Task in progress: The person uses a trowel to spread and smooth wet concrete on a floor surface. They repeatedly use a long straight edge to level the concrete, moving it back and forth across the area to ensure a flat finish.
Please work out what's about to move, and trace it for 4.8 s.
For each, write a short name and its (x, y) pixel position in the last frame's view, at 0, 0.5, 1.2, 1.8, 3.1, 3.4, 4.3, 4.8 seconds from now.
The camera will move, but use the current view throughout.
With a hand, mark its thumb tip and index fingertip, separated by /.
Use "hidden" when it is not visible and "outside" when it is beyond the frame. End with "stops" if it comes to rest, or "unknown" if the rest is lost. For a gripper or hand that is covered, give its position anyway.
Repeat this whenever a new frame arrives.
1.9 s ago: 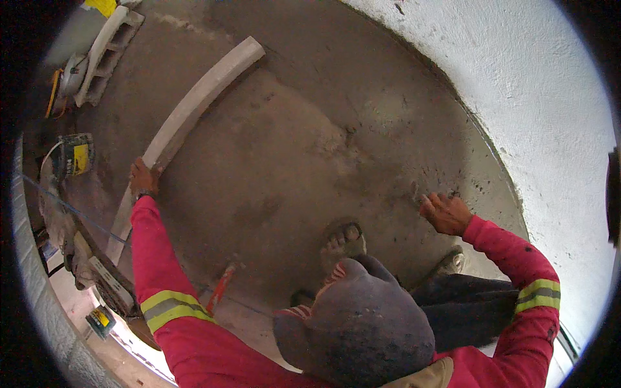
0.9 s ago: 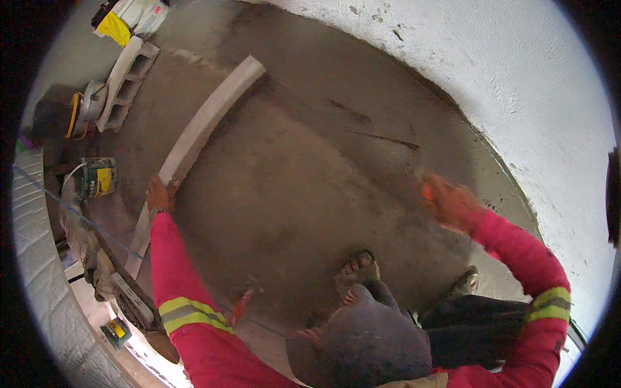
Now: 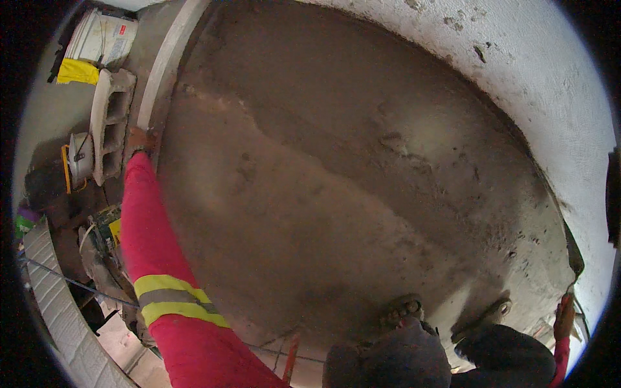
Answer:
long metal straight edge: (158, 82) (155, 90) (162, 92) (169, 100) (171, 159) (173, 163) (180, 169) (186, 178)
trowel with orange handle: (575, 267) (574, 247) (571, 249) (566, 247) (568, 241) (568, 243) (151, 153) (155, 165)
left hand: (157, 133)/(136, 131) (146, 138)/(126, 131) (155, 136)/(135, 125) (165, 144)/(141, 130) (166, 244)/(146, 229) (169, 249)/(148, 232) (180, 251)/(158, 238) (182, 250)/(159, 236)
right hand: (562, 304)/(571, 290) (561, 290)/(568, 274) (559, 297)/(565, 281) (558, 293)/(567, 275) (562, 288)/(570, 271) (561, 290)/(568, 273) (223, 148)/(209, 132) (189, 106)/(183, 99)

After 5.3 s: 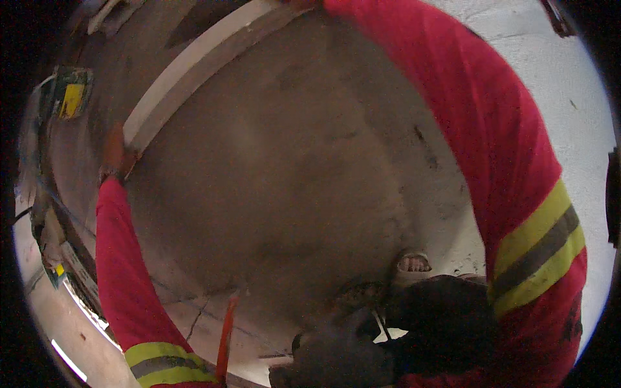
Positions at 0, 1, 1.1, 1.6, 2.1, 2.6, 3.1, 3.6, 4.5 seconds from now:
long metal straight edge: (194, 64) (205, 85) (206, 91) (229, 97) (248, 107) (254, 128) (255, 152) (275, 177) (251, 124)
trowel with orange handle: (199, 21) (215, 37) (213, 44) (255, 39) (267, 60) (281, 70) (296, 88) (317, 123) (289, 70)
left hand: (133, 155)/(121, 121) (144, 173)/(127, 140) (147, 175)/(129, 140) (150, 188)/(136, 158) (163, 202)/(144, 171) (178, 211)/(157, 182) (187, 221)/(165, 190) (202, 238)/(178, 207) (165, 212)/(144, 188)
right hand: outside (296, 19)/(295, 13) (301, 23)/(298, 16) (322, 43)/(310, 33) (338, 66)/(327, 54) (355, 84)/(335, 66) (376, 99)/(352, 84) (397, 139)/(375, 117) (366, 99)/(346, 74)

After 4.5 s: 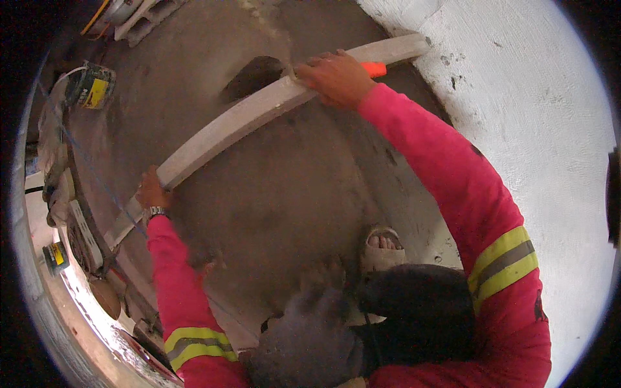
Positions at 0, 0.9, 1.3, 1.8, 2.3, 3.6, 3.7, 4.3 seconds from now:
long metal straight edge: (241, 116) (227, 98) (232, 93) (235, 98) (270, 147) (207, 80) (206, 81) (221, 89)
trowel with orange handle: (264, 72) (344, 63) (370, 162) (390, 249) (392, 306) (387, 298) stops
left hand: (167, 192)/(152, 169) (169, 162)/(153, 140) (170, 161)/(156, 136) (166, 180)/(156, 150) (198, 235)/(188, 191) (160, 141)/(149, 120) (160, 141)/(149, 120) (184, 138)/(160, 128)
right hand: (321, 91)/(304, 73) (406, 122)/(397, 90) (405, 222)/(404, 190) (398, 285)/(397, 267) (405, 329)/(399, 315) (403, 330)/(405, 320) stops

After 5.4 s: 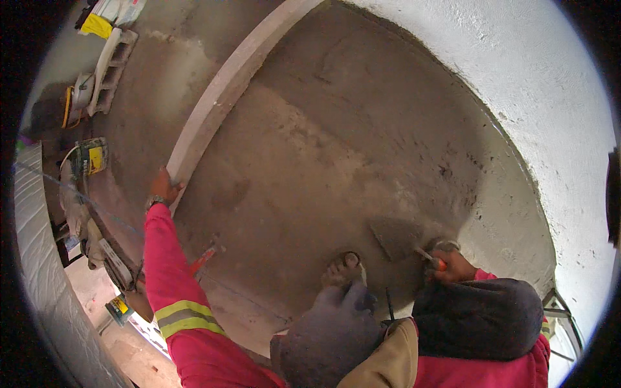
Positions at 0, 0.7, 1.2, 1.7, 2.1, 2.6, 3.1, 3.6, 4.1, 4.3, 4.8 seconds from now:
long metal straight edge: (210, 112) (210, 120) (220, 123) (234, 131) (245, 135) (272, 148) (285, 159) (305, 154) (244, 113) (259, 126) (268, 157)
trowel with orange handle: (402, 241) (394, 237) (395, 237) (393, 238) (392, 237) (394, 237) (393, 237) (411, 241) (530, 289) (521, 302) (527, 289)
left hand: (177, 190)/(156, 172) (183, 197)/(160, 177) (185, 201)/(165, 181) (195, 209)/(175, 186) (201, 213)/(180, 190) (219, 220)/(200, 201) (226, 229)/(207, 204) (226, 227)/(211, 206) (189, 207)/(177, 190) (240, 234)/(230, 213) (298, 288)/(293, 263)
right hand: (432, 275)/(431, 262) (428, 269)/(424, 253) (427, 268)/(426, 254) (427, 270)/(423, 254) (426, 269)/(421, 251) (426, 268)/(425, 253) (425, 269)/(425, 255) (437, 273)/(432, 256) (517, 298)/(520, 296) (517, 304)/(516, 306) (527, 290)/(526, 291)

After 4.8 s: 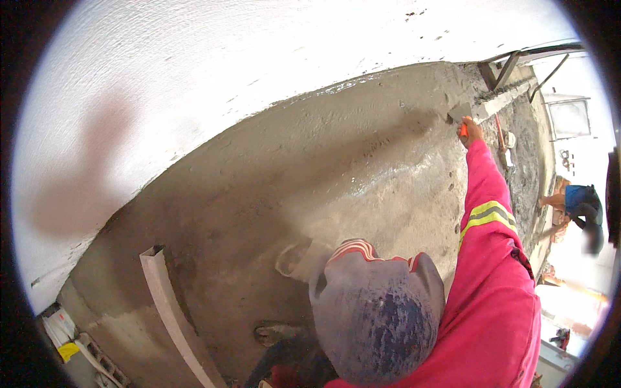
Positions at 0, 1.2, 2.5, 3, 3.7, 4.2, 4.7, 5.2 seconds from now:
long metal straight edge: (180, 330) (191, 342) (215, 358) stops
trowel with orange handle: (461, 116) (407, 99) (93, 320) (89, 316) (91, 320) (106, 318) (95, 319) (91, 315)
left hand: (282, 359)/(261, 352) (211, 378)/(189, 378) (225, 367)/(210, 366) stops
right hand: (462, 117)/(463, 118) (445, 126)/(439, 116) (103, 312)/(98, 310) (103, 305)/(96, 309) (107, 311)/(99, 315) (119, 301)/(112, 312) (107, 309)/(100, 312) (104, 309)/(98, 309)

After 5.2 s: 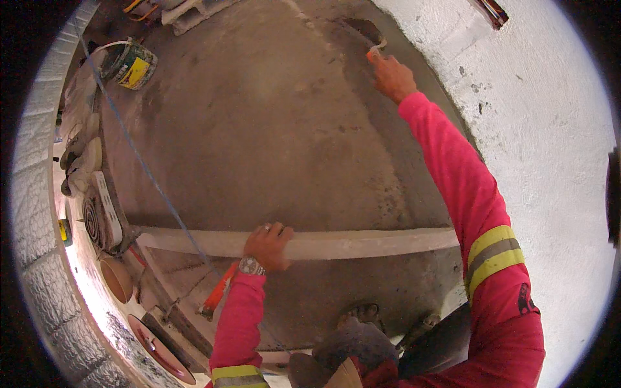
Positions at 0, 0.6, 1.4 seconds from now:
trowel with orange handle: (366, 33) (388, 63) (401, 88)
right hand: (377, 69)/(375, 54) (381, 66)/(379, 61) (405, 115)/(404, 101)

